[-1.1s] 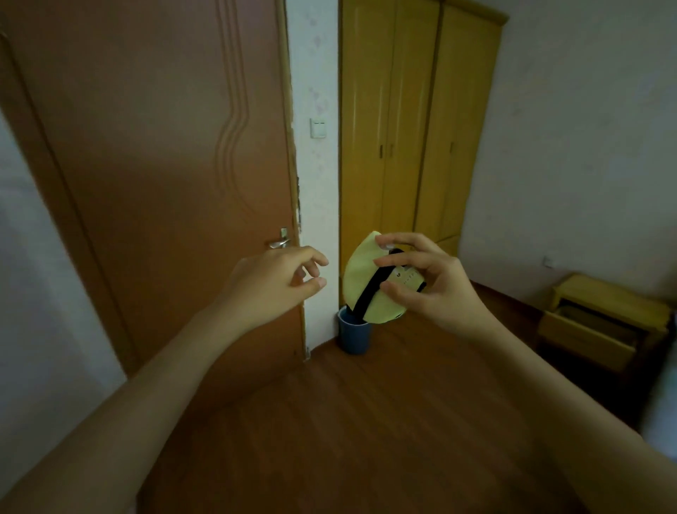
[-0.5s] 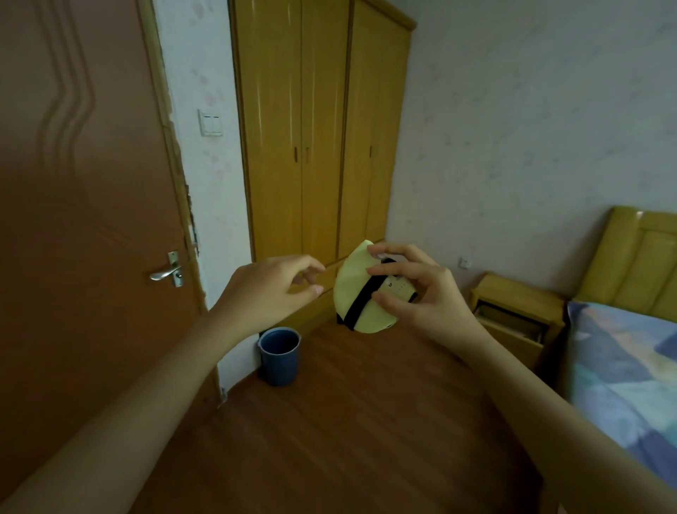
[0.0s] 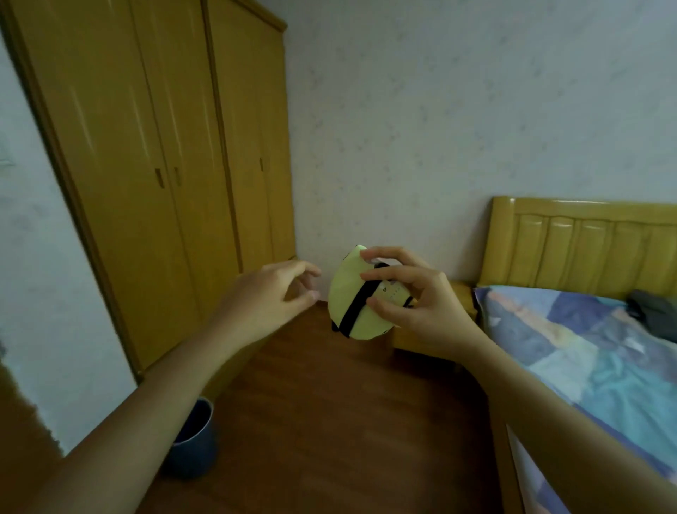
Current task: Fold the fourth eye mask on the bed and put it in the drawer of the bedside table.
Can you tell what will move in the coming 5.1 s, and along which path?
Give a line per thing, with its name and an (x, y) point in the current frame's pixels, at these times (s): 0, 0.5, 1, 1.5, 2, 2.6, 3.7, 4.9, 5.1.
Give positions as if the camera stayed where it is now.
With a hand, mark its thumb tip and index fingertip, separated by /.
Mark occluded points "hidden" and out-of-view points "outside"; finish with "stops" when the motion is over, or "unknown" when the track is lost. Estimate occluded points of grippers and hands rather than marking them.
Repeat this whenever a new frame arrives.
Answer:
pale yellow-green eye mask with black strap: (364, 296) (443, 254) (474, 227) (468, 221) (455, 242) (427, 283) (422, 322) (422, 313) (422, 313)
wooden bedside table drawer: (415, 343) (415, 343) (415, 343) (415, 343) (415, 343) (415, 343) (415, 343) (415, 343) (429, 343)
left hand: (321, 293)/(325, 276) (413, 250)/(414, 243) (446, 229)/(446, 224) (449, 224)/(450, 221) (439, 245)/(439, 245) (425, 283)/(422, 287) (418, 328)/(417, 325) (430, 327)/(425, 324) (429, 332)/(426, 326)
right hand: (369, 300)/(361, 280) (446, 257)/(442, 243) (478, 227)/(474, 217) (471, 220)/(468, 215) (457, 243)/(455, 239) (429, 285)/(427, 282) (423, 325)/(427, 326) (429, 329)/(429, 327) (429, 332)/(429, 330)

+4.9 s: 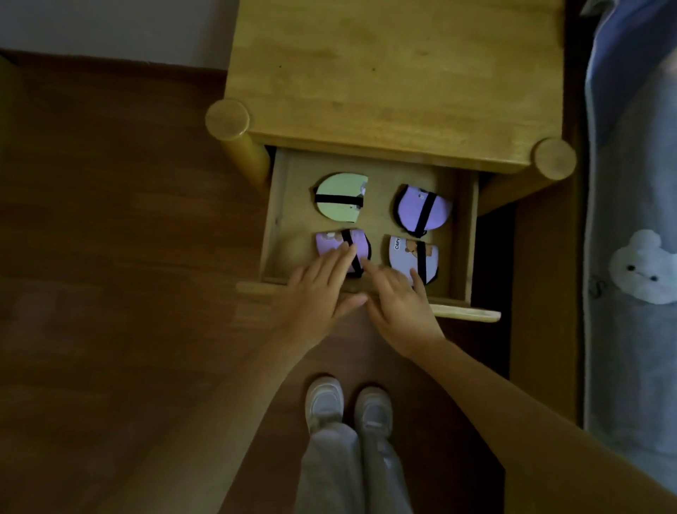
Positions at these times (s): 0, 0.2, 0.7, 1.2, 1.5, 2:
wooden bedside table drawer: (367, 291) (365, 293) (373, 229) (379, 191) (381, 168) (381, 165)
left hand: (366, 289)/(350, 247) (365, 301)/(357, 248) (368, 238)/(359, 149) (365, 197)/(364, 127) (364, 160)/(364, 129) (360, 154)/(365, 128)
right hand: (364, 291)/(364, 260) (363, 302)/(365, 269) (375, 242)/(397, 167) (403, 193)/(406, 137) (415, 155)/(403, 134) (413, 158)/(410, 143)

